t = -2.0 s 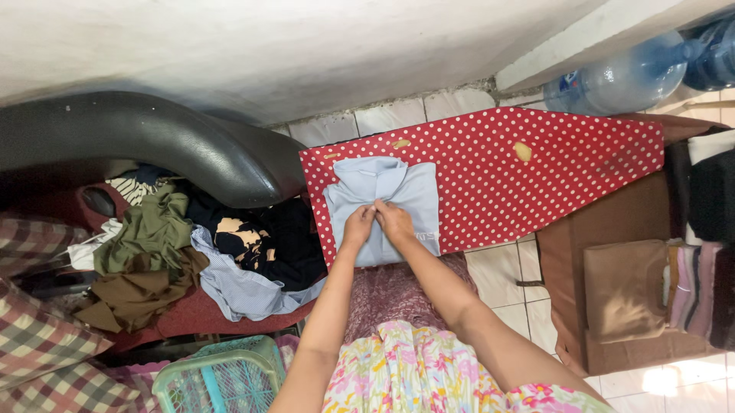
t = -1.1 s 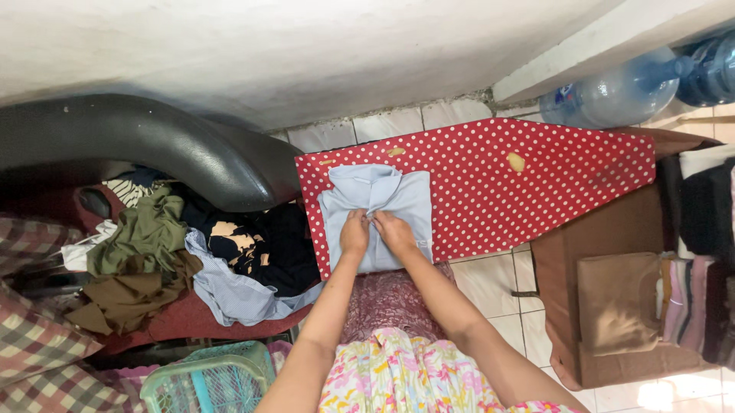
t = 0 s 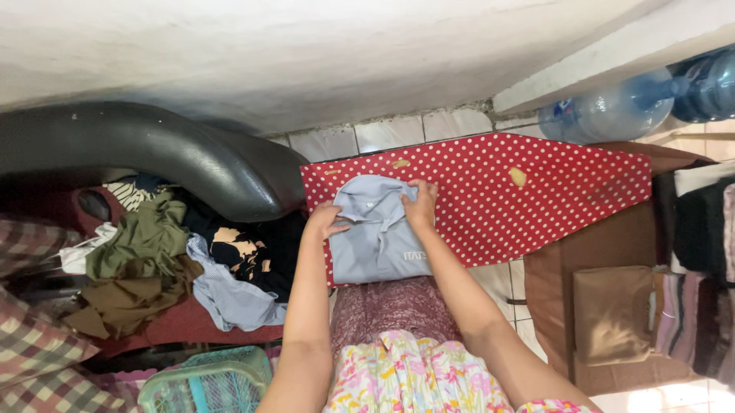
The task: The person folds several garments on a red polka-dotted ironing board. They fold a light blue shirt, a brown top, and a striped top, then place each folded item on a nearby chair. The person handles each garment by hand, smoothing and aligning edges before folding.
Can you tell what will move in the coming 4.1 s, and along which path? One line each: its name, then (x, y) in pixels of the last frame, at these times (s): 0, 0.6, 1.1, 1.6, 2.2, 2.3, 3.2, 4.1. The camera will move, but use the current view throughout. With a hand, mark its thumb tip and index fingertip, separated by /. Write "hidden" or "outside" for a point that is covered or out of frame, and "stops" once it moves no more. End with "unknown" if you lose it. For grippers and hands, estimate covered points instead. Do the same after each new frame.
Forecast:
left hand: (343, 204)/(345, 201) (326, 196)/(336, 199) (319, 203)/(320, 195) (339, 228)/(327, 203) (341, 224)/(357, 212) (344, 222)/(356, 213) (347, 211)/(343, 205) (324, 210)/(321, 212)
right hand: (402, 196)/(411, 184) (411, 180)/(411, 181) (410, 189)/(407, 182) (408, 209)/(417, 191) (381, 210)/(400, 206) (386, 211)/(397, 208) (367, 229)/(359, 223) (424, 194)/(436, 190)

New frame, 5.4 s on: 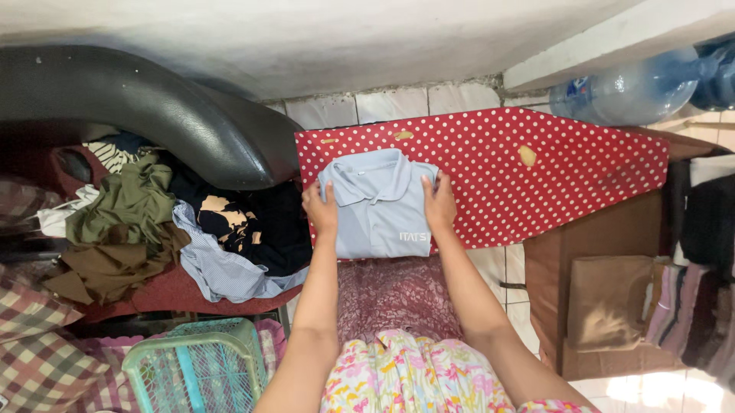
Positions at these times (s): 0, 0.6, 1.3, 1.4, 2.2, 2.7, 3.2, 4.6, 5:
light blue polo shirt: (378, 208) (374, 207) (379, 210) (380, 210) (367, 198) (434, 257) (546, 403) (575, 388) (569, 384)
left hand: (330, 183)/(318, 182) (337, 172)/(320, 165) (329, 161)/(315, 153) (322, 173)/(312, 164) (334, 190)/(320, 189) (389, 217)/(371, 194) (516, 343)/(506, 315) (528, 345)/(516, 321) (536, 325)/(530, 311)
right hand: (426, 179)/(437, 179) (399, 160)/(415, 142) (427, 158)/(425, 153) (430, 164)/(437, 158) (397, 185)/(405, 187) (466, 257)/(462, 242) outside/(542, 409) (556, 404)/(552, 408) (567, 402)/(560, 401)

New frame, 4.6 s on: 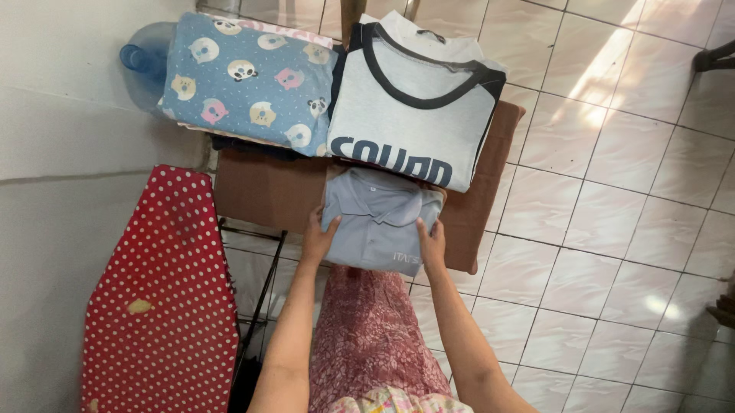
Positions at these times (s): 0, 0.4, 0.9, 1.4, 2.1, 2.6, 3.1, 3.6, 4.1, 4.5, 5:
left hand: (339, 218)/(320, 207) (328, 193)/(317, 184) (350, 222)/(344, 196) (313, 316)/(287, 300) outside outside outside outside outside outside outside
right hand: (417, 218)/(428, 214) (423, 204)/(426, 202) (399, 220)/(416, 200) (354, 294)/(355, 266) outside outside outside outside outside outside outside

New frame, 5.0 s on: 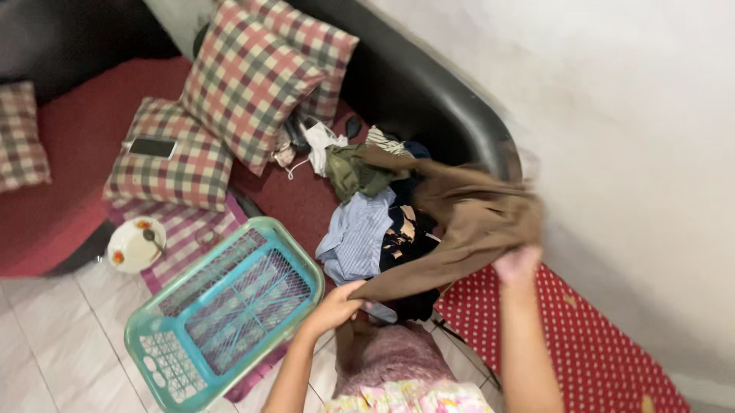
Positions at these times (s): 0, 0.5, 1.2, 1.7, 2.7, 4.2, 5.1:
brown long-sleeved top: (471, 224) (500, 316) (607, 352) (567, 327) (593, 354) (601, 323) (610, 286)
left hand: (365, 308)/(375, 297) (475, 353)/(508, 326) (649, 275)/(650, 273) (630, 276)/(617, 282) (623, 359)/(639, 329) (540, 266)/(560, 267) (581, 204)/(599, 205)
right hand: (534, 220)/(517, 205) (489, 342)/(488, 329) outside (583, 369)/(608, 345) (636, 349)/(646, 343) outside/(607, 412) (644, 366)/(622, 359)

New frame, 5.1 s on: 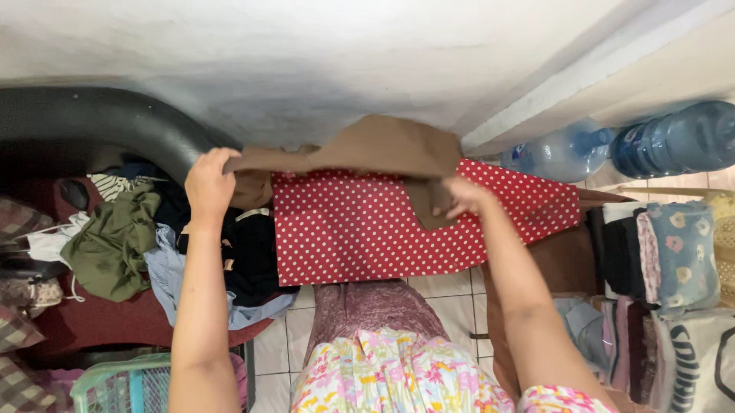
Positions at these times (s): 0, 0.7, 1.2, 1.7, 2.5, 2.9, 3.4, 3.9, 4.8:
brown long-sleeved top: (367, 153) (355, 147) (388, 226) (397, 233) (391, 230) (380, 224) stops
left hand: (225, 169)/(235, 154) (208, 171)/(217, 157) (275, 306)/(302, 291) (285, 340)/(292, 316) (290, 199)/(289, 199) (273, 217)/(252, 216) (286, 268)/(279, 278) (310, 301)/(301, 305) (254, 280)/(242, 273)
right hand: (439, 185)/(430, 188) (493, 147)/(481, 106) (490, 272)/(473, 242) (496, 305)/(482, 281) (495, 200)/(507, 198) (482, 195)/(500, 193) (490, 249)/(499, 257) (479, 276)/(483, 276) (504, 260)/(508, 253)

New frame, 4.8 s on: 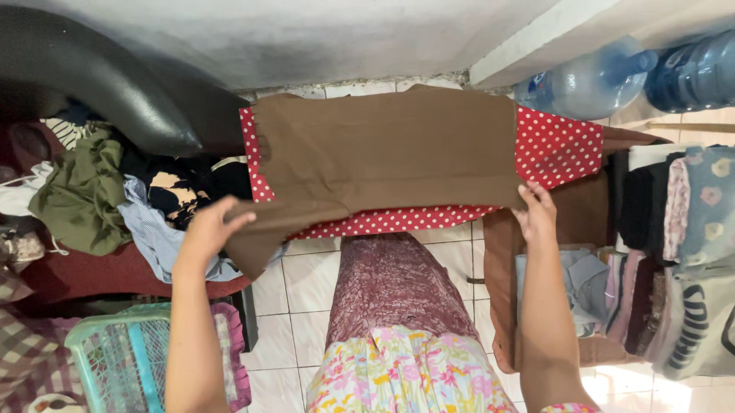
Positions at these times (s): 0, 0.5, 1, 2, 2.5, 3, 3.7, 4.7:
brown long-sleeved top: (385, 155) (381, 139) (383, 147) (389, 150) (383, 159) (374, 158) (384, 151) (388, 148)
left hand: (252, 217)/(238, 210) (278, 153)/(258, 137) (280, 198)/(281, 206) (304, 198)/(286, 178) (251, 172)/(240, 143) (325, 208)/(335, 205) (315, 210)/(315, 180) (315, 213)/(317, 182)
right hand: (523, 188)/(527, 181) (510, 165)/(522, 154) (506, 178)/(518, 173) (491, 181)/(510, 161) (403, 213)/(410, 188) (359, 201)/(343, 205) (486, 162)/(495, 152) (511, 162)/(522, 150)

